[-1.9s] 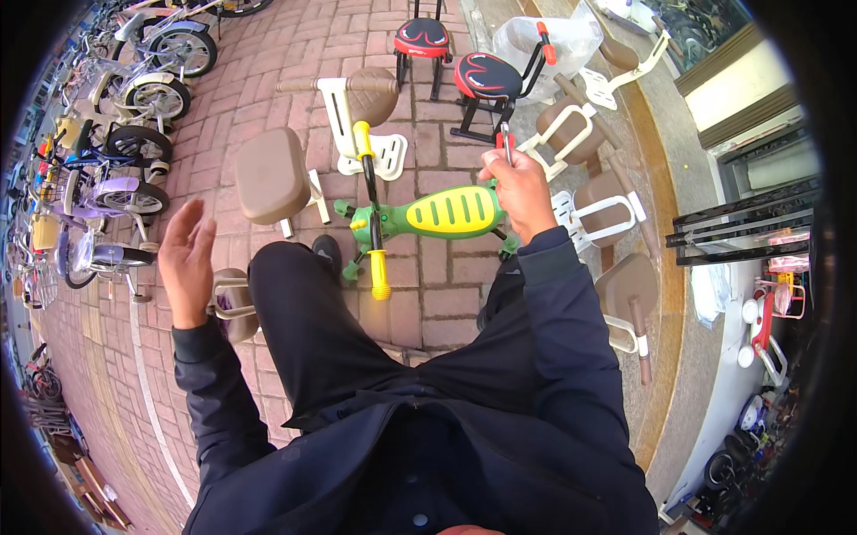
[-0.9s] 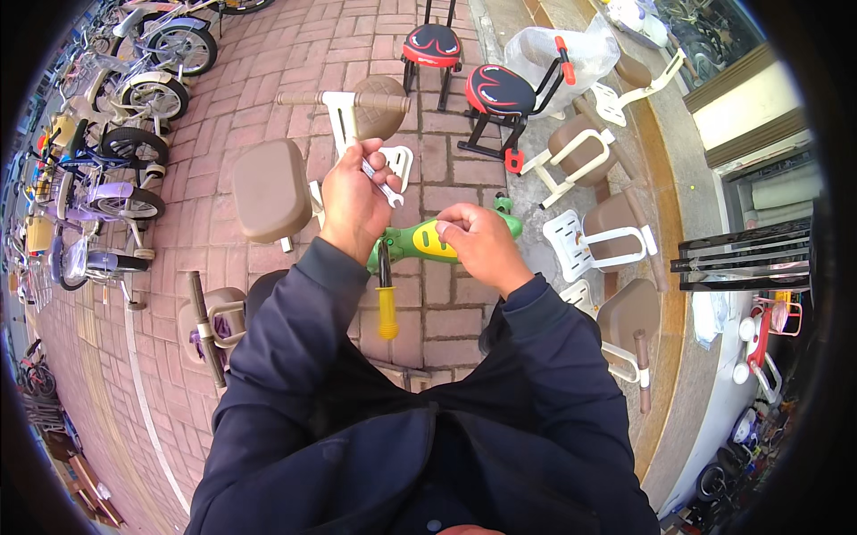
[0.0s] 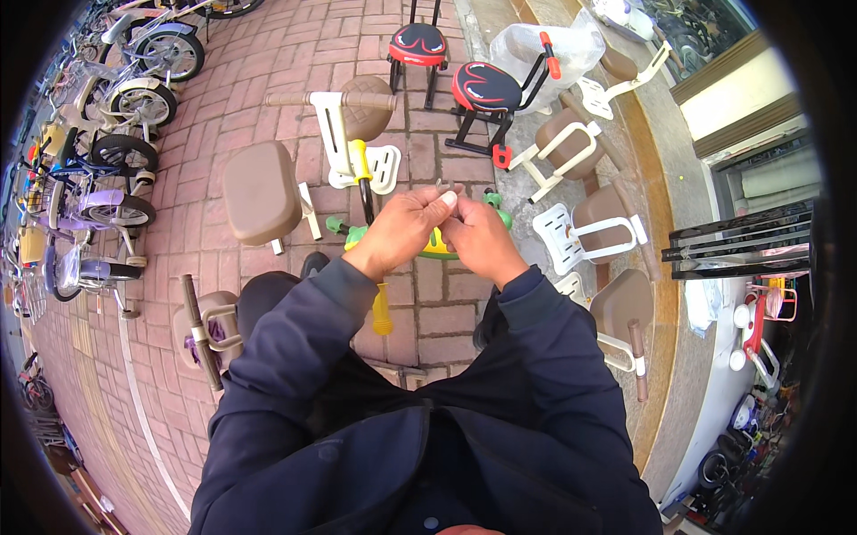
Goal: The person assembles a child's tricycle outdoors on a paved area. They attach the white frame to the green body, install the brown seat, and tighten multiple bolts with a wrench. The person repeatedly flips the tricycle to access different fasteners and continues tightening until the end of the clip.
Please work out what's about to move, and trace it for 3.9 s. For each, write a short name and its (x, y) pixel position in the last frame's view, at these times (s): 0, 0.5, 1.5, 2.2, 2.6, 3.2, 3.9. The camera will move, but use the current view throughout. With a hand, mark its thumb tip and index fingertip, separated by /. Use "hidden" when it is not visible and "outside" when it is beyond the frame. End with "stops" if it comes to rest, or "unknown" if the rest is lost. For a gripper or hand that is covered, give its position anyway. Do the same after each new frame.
green and yellow toy tricycle: (431, 246) (431, 246) (422, 235) (422, 240) (456, 235) (461, 215) (453, 213)
small silver open-end wrench: (443, 194) (495, 178) (487, 180) (463, 213) (414, 268) (505, 188) (579, 215)
left hand: (450, 195)/(456, 197) (402, 171)/(399, 169) (378, 202)/(358, 205) (390, 197)/(386, 223) (418, 188)/(407, 223) (448, 282)/(431, 277) (454, 224)/(445, 205)
right hand: (438, 214)/(444, 224) (477, 186)/(475, 193) (472, 191)/(473, 201) (446, 218)/(455, 225) (399, 283)/(414, 282) (482, 190)/(471, 208) (590, 243)/(522, 215)

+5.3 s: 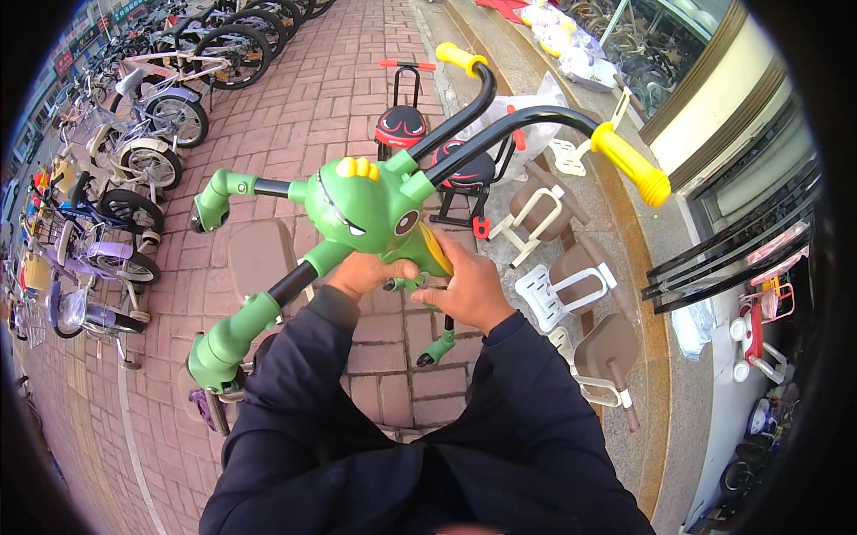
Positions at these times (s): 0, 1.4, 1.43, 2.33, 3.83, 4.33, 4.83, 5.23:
green and yellow toy tricycle: (408, 241) (247, 216) (248, 213) (280, 222) (309, 228) (305, 238) stops
small silver open-end wrench: hidden (442, 270) (445, 267) (487, 261) (513, 345) (511, 354) (528, 351) (529, 346)
left hand: (418, 271)/(417, 211) (214, 189)/(222, 188) (218, 188)/(225, 187) (264, 211)/(264, 182) (300, 212)/(290, 190) stops
right hand: (417, 295)/(436, 228) (446, 283)/(431, 256) (446, 278)/(432, 255) (492, 237)/(473, 262) (546, 355)/(507, 428) (544, 381)/(502, 442) (562, 356)/(519, 427) (557, 366)/(520, 433)

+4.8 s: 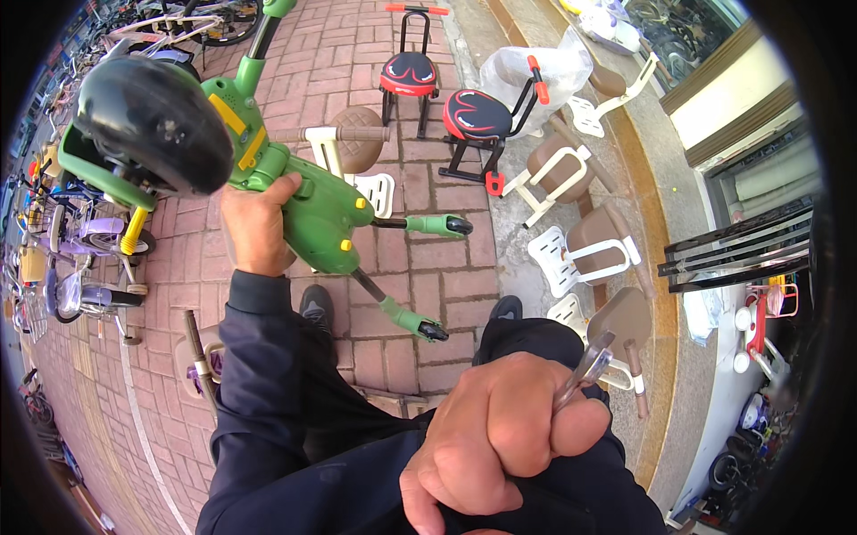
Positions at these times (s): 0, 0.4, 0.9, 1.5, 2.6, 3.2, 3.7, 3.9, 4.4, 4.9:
green and yellow toy tricycle: (303, 198) (299, 201) (300, 200) (301, 200) (301, 196) (357, 221) (381, 211) (381, 213) (365, 222) (375, 228)
small silver open-end wrench: (581, 376) (583, 371) (601, 370) (606, 367) (406, 229) (388, 204) (428, 198) (428, 201) (407, 210) (423, 213)
left hand: (294, 176)/(281, 151) (292, 176)/(277, 153) (293, 175)/(282, 152) (293, 177)/(277, 153) (295, 183)/(288, 157) (384, 228)/(373, 186) (411, 235)/(380, 177) (407, 234)/(380, 179) (391, 230)/(375, 189) (403, 247)/(394, 205)
right hand: (625, 392)/(558, 464) (619, 408)/(557, 469) (641, 399)/(568, 471) (637, 407)/(563, 469) (415, 244)/(384, 270) (403, 224)/(398, 234) (421, 220)/(414, 225) (425, 217)/(416, 222) (418, 219)/(420, 197) (416, 221)/(428, 212)

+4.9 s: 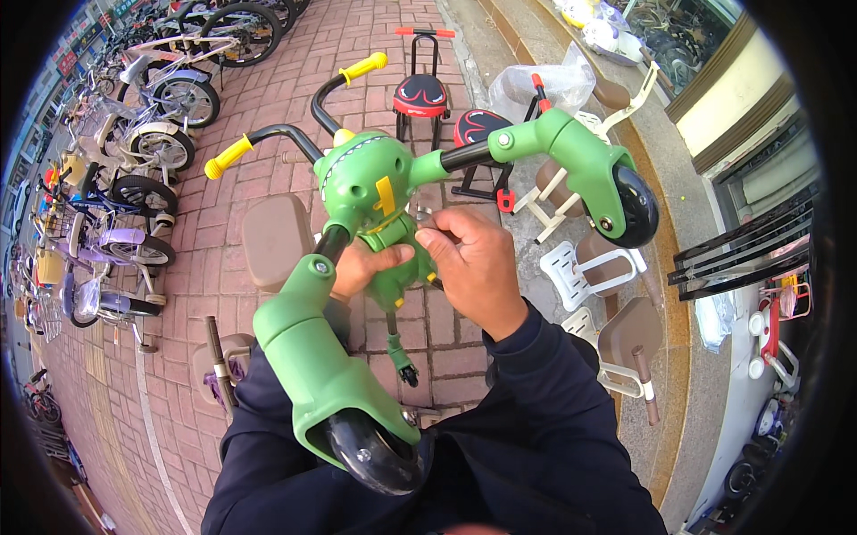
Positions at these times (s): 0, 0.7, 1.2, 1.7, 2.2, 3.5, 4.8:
green and yellow toy tricycle: (388, 241) (367, 222) (359, 223) (363, 225) (360, 227) (352, 221) (339, 215)
small silver open-end wrench: (431, 225) (434, 218) (413, 226) (407, 228) (407, 230) (427, 205) (440, 197)
left hand: (414, 258)/(405, 219) (379, 233)/(371, 188) (367, 234)/(358, 184) (374, 239)/(361, 184) (375, 238)/(359, 185) (366, 233)/(351, 182) (339, 222)/(331, 172)
right hand: (424, 233)/(436, 225) (450, 215)/(455, 217) (426, 241)/(424, 229) (417, 239)/(409, 228) (421, 235)/(398, 241) (435, 221)/(426, 213) (447, 220)/(441, 204)

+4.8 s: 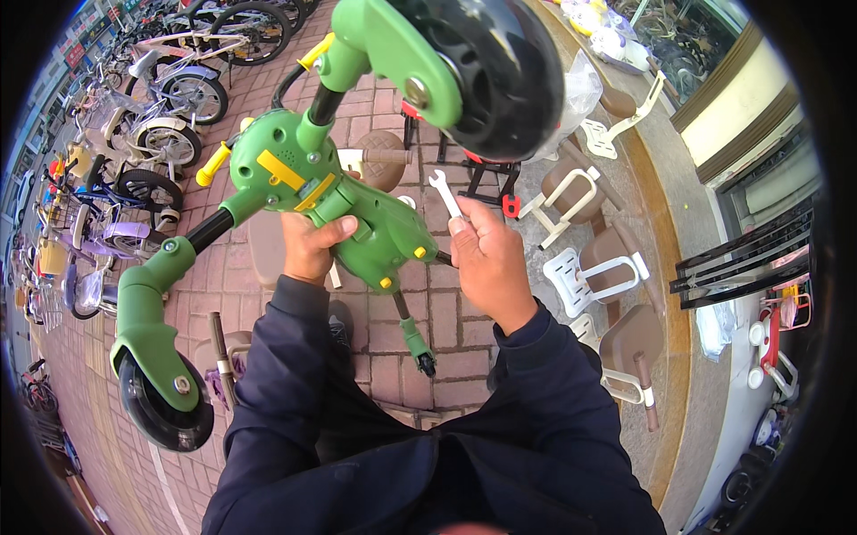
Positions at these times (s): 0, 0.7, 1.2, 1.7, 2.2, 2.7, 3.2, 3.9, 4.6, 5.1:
green and yellow toy tricycle: (348, 214) (280, 194) (270, 190) (252, 184) (264, 190) (267, 194) (271, 194) (269, 190) (254, 186) (259, 190)
small silver open-end wrench: (449, 199) (457, 217) (493, 223) (477, 222) (482, 204) (483, 201) (462, 217) (463, 233) (414, 275) (399, 300)
left hand: (349, 221)/(341, 171) (244, 181)/(249, 170) (231, 177)/(235, 167) (212, 190)/(236, 151) (217, 198)/(234, 160) (217, 202)/(249, 157) (220, 200)/(254, 157) (218, 200)/(232, 163) (207, 203)/(216, 169) (213, 199)/(220, 166)
right hand: (456, 222)/(449, 207) (473, 231)/(468, 236) (507, 231)/(488, 239) (487, 230)/(476, 244) (481, 217)/(476, 223) (484, 210)/(483, 214) (457, 223)/(446, 235) (447, 251)/(458, 259) (462, 300)/(420, 307) (398, 327)/(398, 321)

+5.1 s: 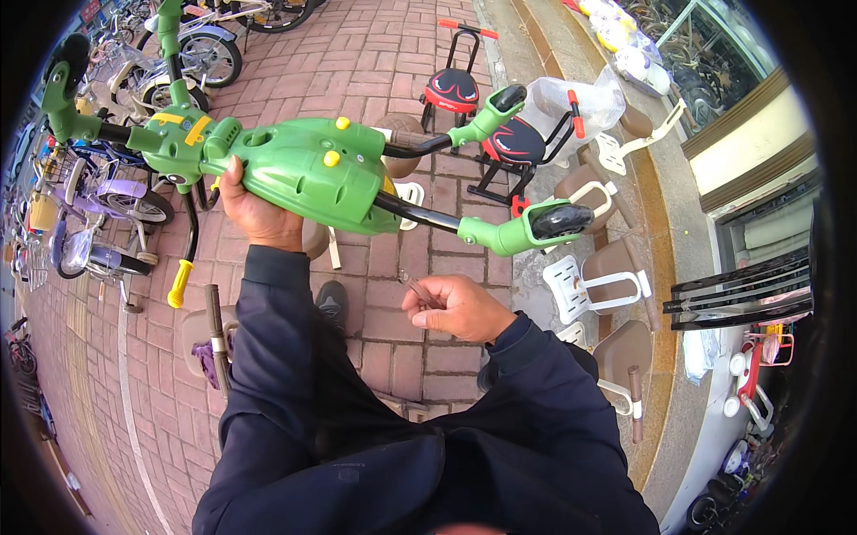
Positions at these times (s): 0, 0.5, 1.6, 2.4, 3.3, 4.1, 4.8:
green and yellow toy tricycle: (281, 158) (311, 160) (458, 250) (409, 244) (457, 240) (459, 277) (458, 275)
small silver open-end wrench: (418, 290) (438, 279) hidden hidden hidden (536, 265) (559, 245)
left hand: (231, 162)/(241, 127) (286, 157)/(308, 131) (472, 281)/(467, 223) (467, 242)/(449, 207) (479, 235)/(461, 206) (433, 235)/(412, 207) (436, 245)/(415, 220)
right hand: (414, 318)/(413, 312) (423, 306)/(428, 306) (492, 235)/(478, 262) (437, 274)/(421, 291) (475, 283)/(455, 289) (530, 270)/(545, 277) (549, 250)/(556, 254)

